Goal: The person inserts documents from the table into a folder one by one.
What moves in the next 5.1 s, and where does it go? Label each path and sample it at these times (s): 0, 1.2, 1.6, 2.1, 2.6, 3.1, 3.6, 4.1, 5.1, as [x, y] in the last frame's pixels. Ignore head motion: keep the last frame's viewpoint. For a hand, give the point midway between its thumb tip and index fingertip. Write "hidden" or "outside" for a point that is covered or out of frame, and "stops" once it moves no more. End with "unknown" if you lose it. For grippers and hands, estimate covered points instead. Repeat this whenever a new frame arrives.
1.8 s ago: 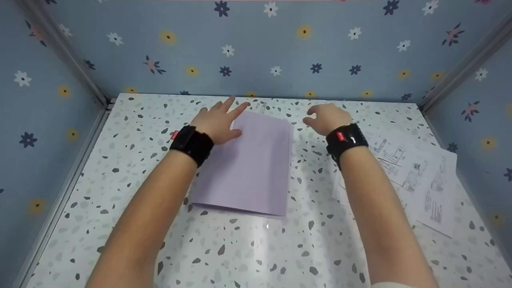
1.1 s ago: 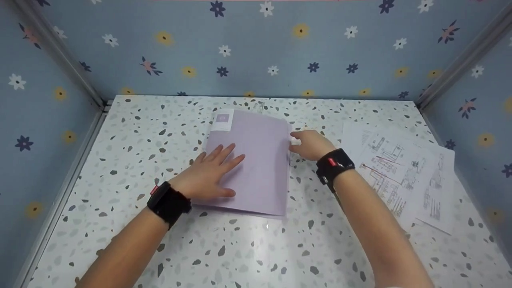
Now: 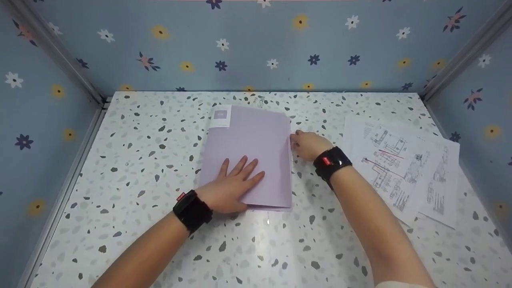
lilac clip folder: [248, 158] [251, 157] [249, 156] [251, 155] [248, 153] [245, 153] [238, 159] [226, 156] [209, 158]
left hand: [250, 186] [261, 189] [257, 188] [254, 181] [240, 168] [227, 160] [198, 151] [162, 143] [122, 158]

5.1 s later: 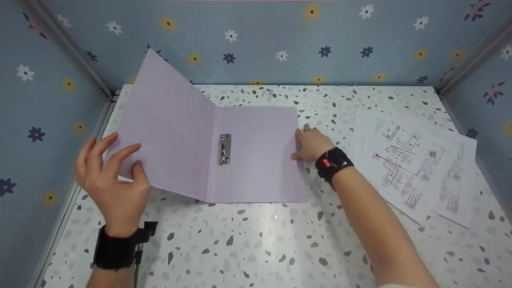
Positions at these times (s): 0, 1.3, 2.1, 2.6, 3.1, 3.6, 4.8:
left hand: [131, 151] [163, 174] [205, 154] [219, 148] stops
right hand: [288, 140] [282, 144] [286, 146] [287, 144] [271, 148] [231, 145] [230, 148]

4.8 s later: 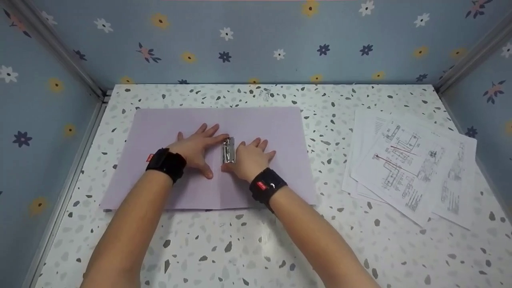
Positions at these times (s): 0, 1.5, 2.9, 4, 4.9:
left hand: [216, 152] [219, 132] [215, 138] [213, 153] [214, 152]
right hand: [227, 150] [234, 152] [247, 146] [268, 146] [423, 162]

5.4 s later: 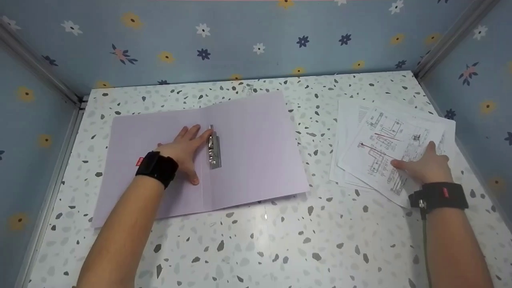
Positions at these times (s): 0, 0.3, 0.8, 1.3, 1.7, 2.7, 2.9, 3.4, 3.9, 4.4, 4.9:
technical drawing sheet with red lines: [390, 150] [390, 148] [402, 129] [342, 129] [275, 138] [260, 145] [263, 144] [259, 141] [255, 143] [251, 149] [250, 148]
left hand: [200, 152] [201, 152] [201, 152] [200, 152] [200, 152] [203, 151] [207, 149] [210, 150] [209, 152] stops
right hand: [407, 148] [418, 144] [423, 132] [365, 126] [302, 133] [286, 135] [290, 136] [285, 135] [281, 134] [275, 137] [274, 138]

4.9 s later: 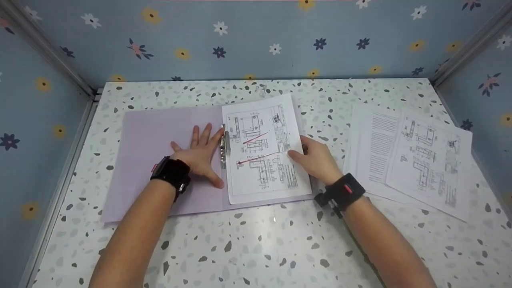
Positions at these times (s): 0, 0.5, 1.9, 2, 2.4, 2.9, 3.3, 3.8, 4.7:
right hand: [286, 140] [295, 141] [473, 179] [472, 182] [464, 185] [458, 187] stops

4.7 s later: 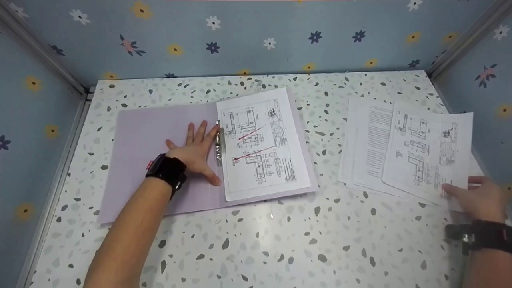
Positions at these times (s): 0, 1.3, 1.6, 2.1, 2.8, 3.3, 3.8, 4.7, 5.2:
black-and-white technical drawing sheet: [428, 153] [435, 127] [404, 114] [329, 124] [273, 142] [261, 146] stops
right hand: [454, 179] [456, 158] [428, 147] [360, 142] [305, 147] [290, 148] [289, 148] [289, 145] [292, 145]

